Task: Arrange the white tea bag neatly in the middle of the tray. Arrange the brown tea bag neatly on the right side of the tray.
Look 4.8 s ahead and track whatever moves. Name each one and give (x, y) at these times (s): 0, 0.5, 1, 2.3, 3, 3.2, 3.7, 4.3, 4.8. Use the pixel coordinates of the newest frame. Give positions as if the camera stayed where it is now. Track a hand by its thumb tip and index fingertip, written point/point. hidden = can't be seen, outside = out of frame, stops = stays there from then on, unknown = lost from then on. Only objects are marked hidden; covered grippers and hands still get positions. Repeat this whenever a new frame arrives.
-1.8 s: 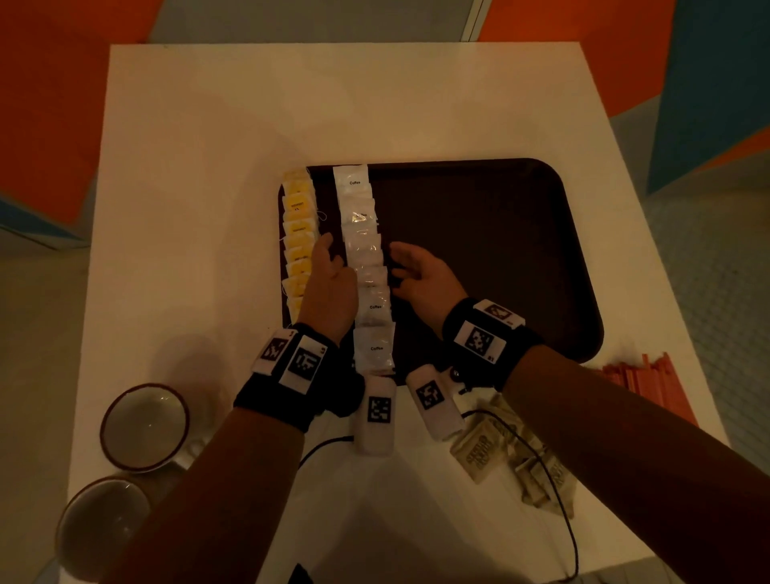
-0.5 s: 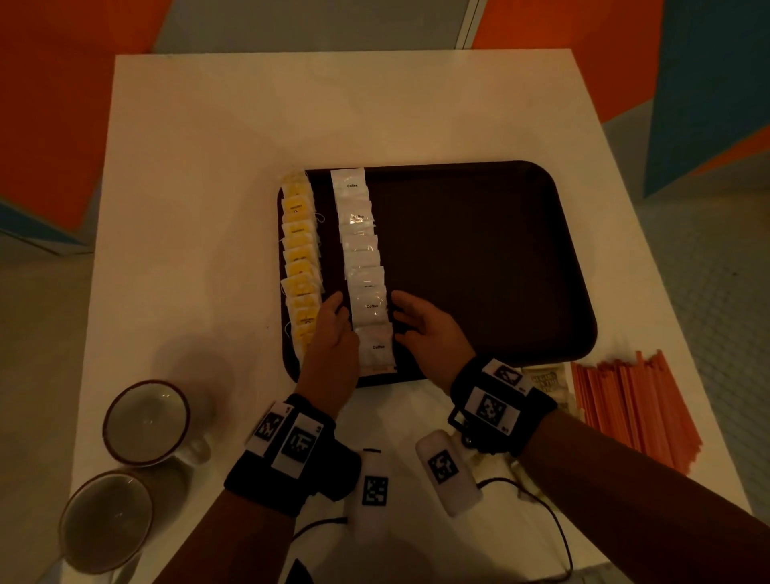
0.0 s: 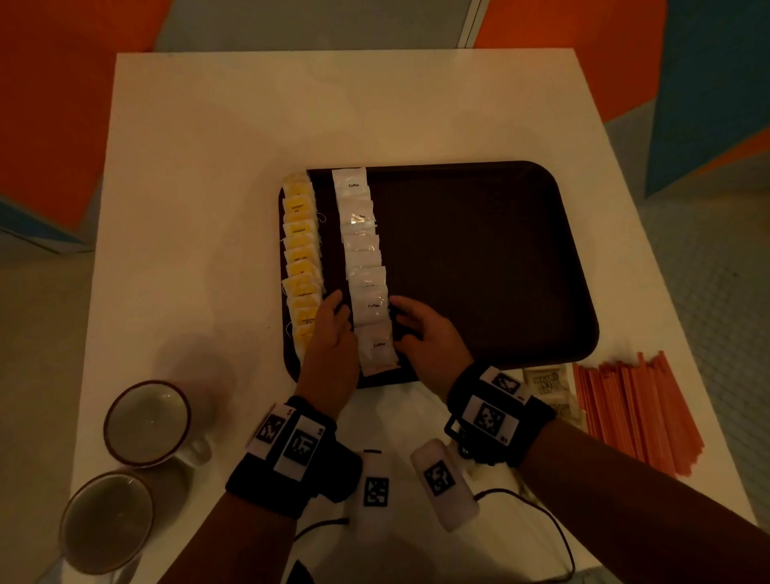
left hand: (351, 322)/(342, 288) (351, 330)/(340, 291) (357, 341)/(347, 299) (355, 246)/(342, 220) (354, 229)/(323, 202) (351, 229)/(322, 201) (350, 228)/(322, 200) (333, 461)/(370, 464) (348, 582)/(353, 576)
right hand: (400, 335)/(390, 293) (402, 346)/(391, 304) (406, 353)/(389, 313) (383, 277)/(379, 243) (379, 248)/(377, 216) (389, 243)/(383, 207) (394, 241)/(389, 206) (521, 370)/(504, 339) (556, 444)/(557, 390)

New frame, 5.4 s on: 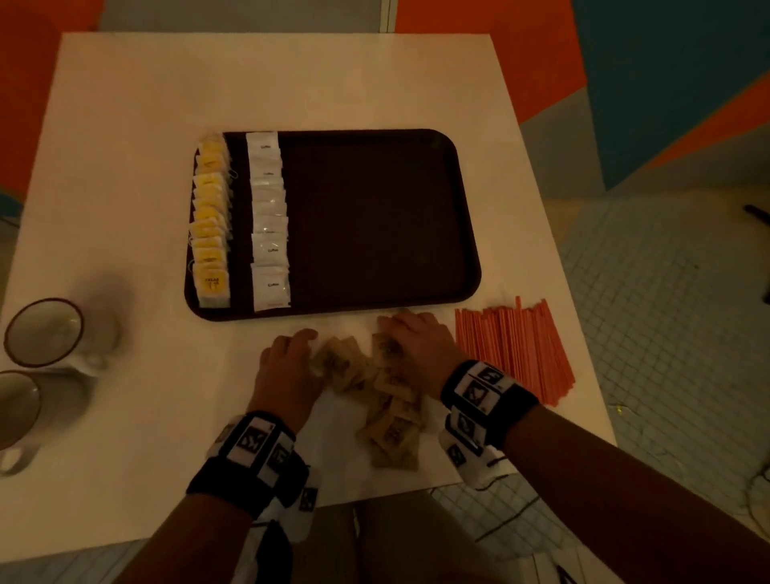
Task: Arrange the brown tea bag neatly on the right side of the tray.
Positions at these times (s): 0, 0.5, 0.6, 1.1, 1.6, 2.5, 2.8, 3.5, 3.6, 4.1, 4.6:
bunch of brown tea bags: (367, 359) (390, 375) (397, 372) (409, 349) (412, 335) (322, 265) (367, 236) (318, 267) (321, 265) (324, 246) (305, 255)
left hand: (320, 375)/(315, 332) (301, 385)/(294, 366) (301, 380)/(297, 371) (345, 367)/(351, 349) (313, 327)/(300, 328) (289, 263)/(314, 256) (276, 273)/(289, 244) (299, 313)/(317, 251) (293, 301)/(302, 265) (296, 243)/(330, 227) (278, 240)/(297, 218)
right hand: (393, 360)/(381, 316) (404, 383)/(398, 350) (407, 387)/(395, 350) (411, 354)/(411, 343) (416, 339)/(412, 329) (342, 263)/(338, 252) (379, 239)/(378, 227) (327, 267)/(319, 257) (335, 263)/(326, 252) (345, 249)/(335, 234) (348, 262)/(336, 240)

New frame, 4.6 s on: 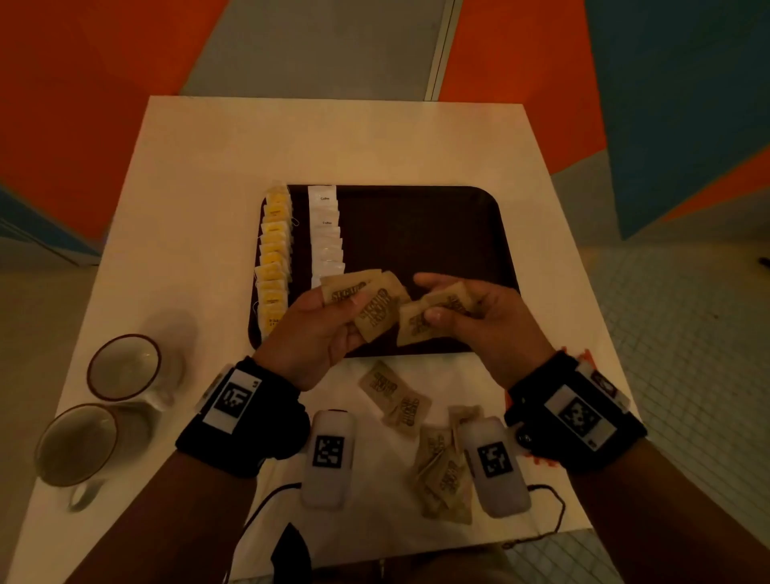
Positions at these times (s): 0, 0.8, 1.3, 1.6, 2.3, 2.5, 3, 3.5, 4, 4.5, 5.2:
bunch of brown tea bags: (387, 306) (398, 318) (387, 308) (357, 330) (372, 338) (386, 352) (306, 391) (388, 395) (385, 357) (374, 381) (383, 298)
left hand: (362, 291)/(382, 273) (370, 283)/(389, 275) (379, 298)/(390, 277) (336, 276)/(379, 286) (370, 273)/(417, 291) (397, 308)/(417, 302) (334, 387)/(342, 370) (355, 351)/(391, 361) (373, 333)/(392, 304) (384, 341)/(402, 306) (385, 304)/(396, 282)
right hand: (427, 314)/(419, 294) (397, 315)/(390, 307) (405, 293)/(401, 284) (430, 287)/(423, 280) (367, 350)/(350, 301) (367, 352)/(353, 305) (443, 488)/(415, 458) (420, 389)/(409, 381) (402, 354)/(407, 319) (360, 398)/(349, 331) (373, 324)/(387, 263)

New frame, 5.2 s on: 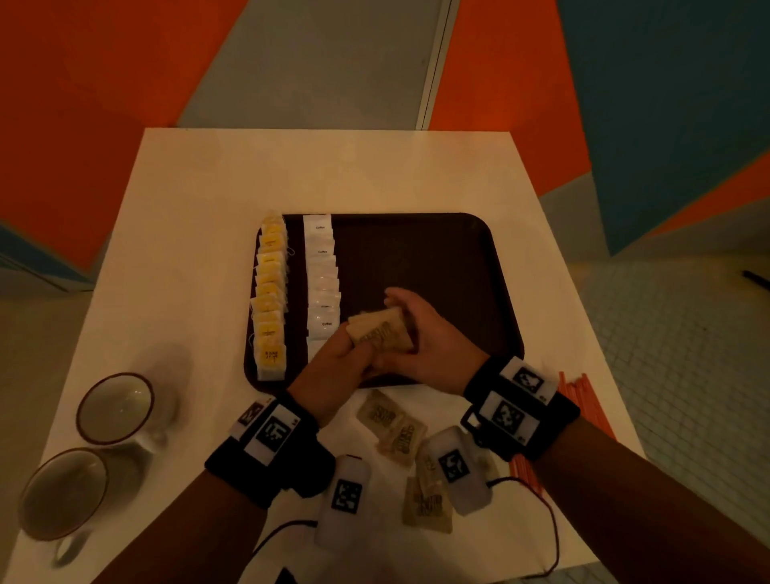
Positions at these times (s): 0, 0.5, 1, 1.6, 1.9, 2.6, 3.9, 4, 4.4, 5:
bunch of brown tea bags: (380, 330) (376, 243) (365, 229) (372, 253) (372, 251) (375, 261) (373, 266) stops
left hand: (383, 336)/(393, 314) (372, 241)/(374, 249) (356, 228)/(347, 240) (355, 256)/(365, 249) (355, 252)/(357, 230) (356, 245)/(364, 226) (359, 248)/(345, 224) (353, 252)/(341, 227) (363, 265)/(345, 241) (354, 246)/(341, 224)
right hand: (371, 357)/(383, 294) (386, 235)/(382, 226) (373, 222)/(381, 213) (389, 256)/(390, 236) (388, 251)/(387, 236) (393, 257)/(386, 239) (392, 259)/(390, 236) (400, 262)/(396, 239) (396, 274)/(389, 249) (391, 258)/(393, 234)

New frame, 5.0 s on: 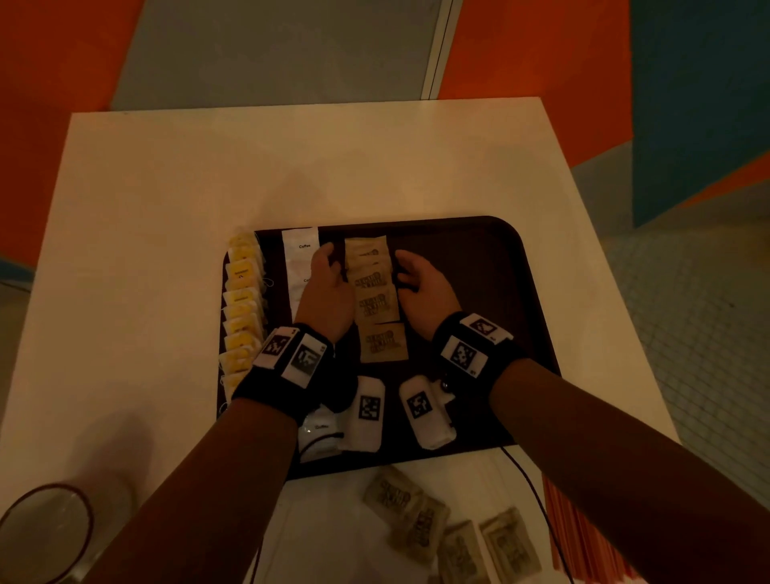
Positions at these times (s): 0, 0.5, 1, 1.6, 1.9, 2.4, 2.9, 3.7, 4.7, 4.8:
bunch of brown tea bags: (375, 299) (375, 298) (374, 294) (370, 285) stops
left hand: (348, 276)/(331, 244) (353, 319)/(335, 277) (361, 337)/(337, 293) (357, 316)/(337, 277) (359, 309)/(345, 270) (357, 314)/(340, 273) (353, 287)/(334, 251) (354, 270)/(338, 238) (360, 303)/(342, 267) (357, 299)/(341, 265)
right hand: (397, 287)/(398, 252) (410, 324)/(411, 286) (394, 351)/(391, 325) (384, 318)/(388, 291) (392, 307)/(391, 278) (394, 313)/(394, 283) (401, 299)/(400, 265) (392, 276)/(389, 245) (401, 309)/(393, 275) (404, 307)/(393, 273)

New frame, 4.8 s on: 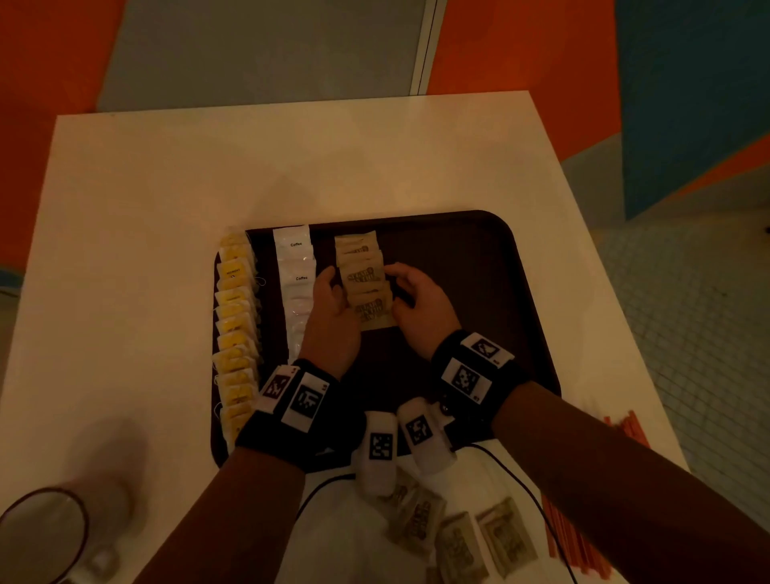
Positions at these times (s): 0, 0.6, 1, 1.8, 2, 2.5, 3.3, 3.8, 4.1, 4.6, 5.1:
bunch of brown tea bags: (454, 532) (454, 532) (454, 532) (454, 532) (452, 534) (442, 541) outside (464, 570) (501, 528) (401, 501) (408, 504)
left hand: (349, 295)/(332, 262) (339, 295)/(326, 256) (343, 329)/(333, 285) (367, 537)/(383, 502) (390, 523)/(404, 467) (384, 513)/(384, 476) outside/(346, 578) (417, 531)/(414, 522) (403, 495)/(415, 498) (379, 565)/(417, 535) (375, 466)/(370, 412)
right hand: (397, 302)/(384, 269) (392, 293)/(382, 261) (406, 324)/(391, 306) (501, 534)/(482, 485) (499, 541)/(486, 494) (467, 562)/(443, 508) outside outside/(471, 561) outside/(508, 534) (428, 531)/(412, 492) outside/(400, 507)

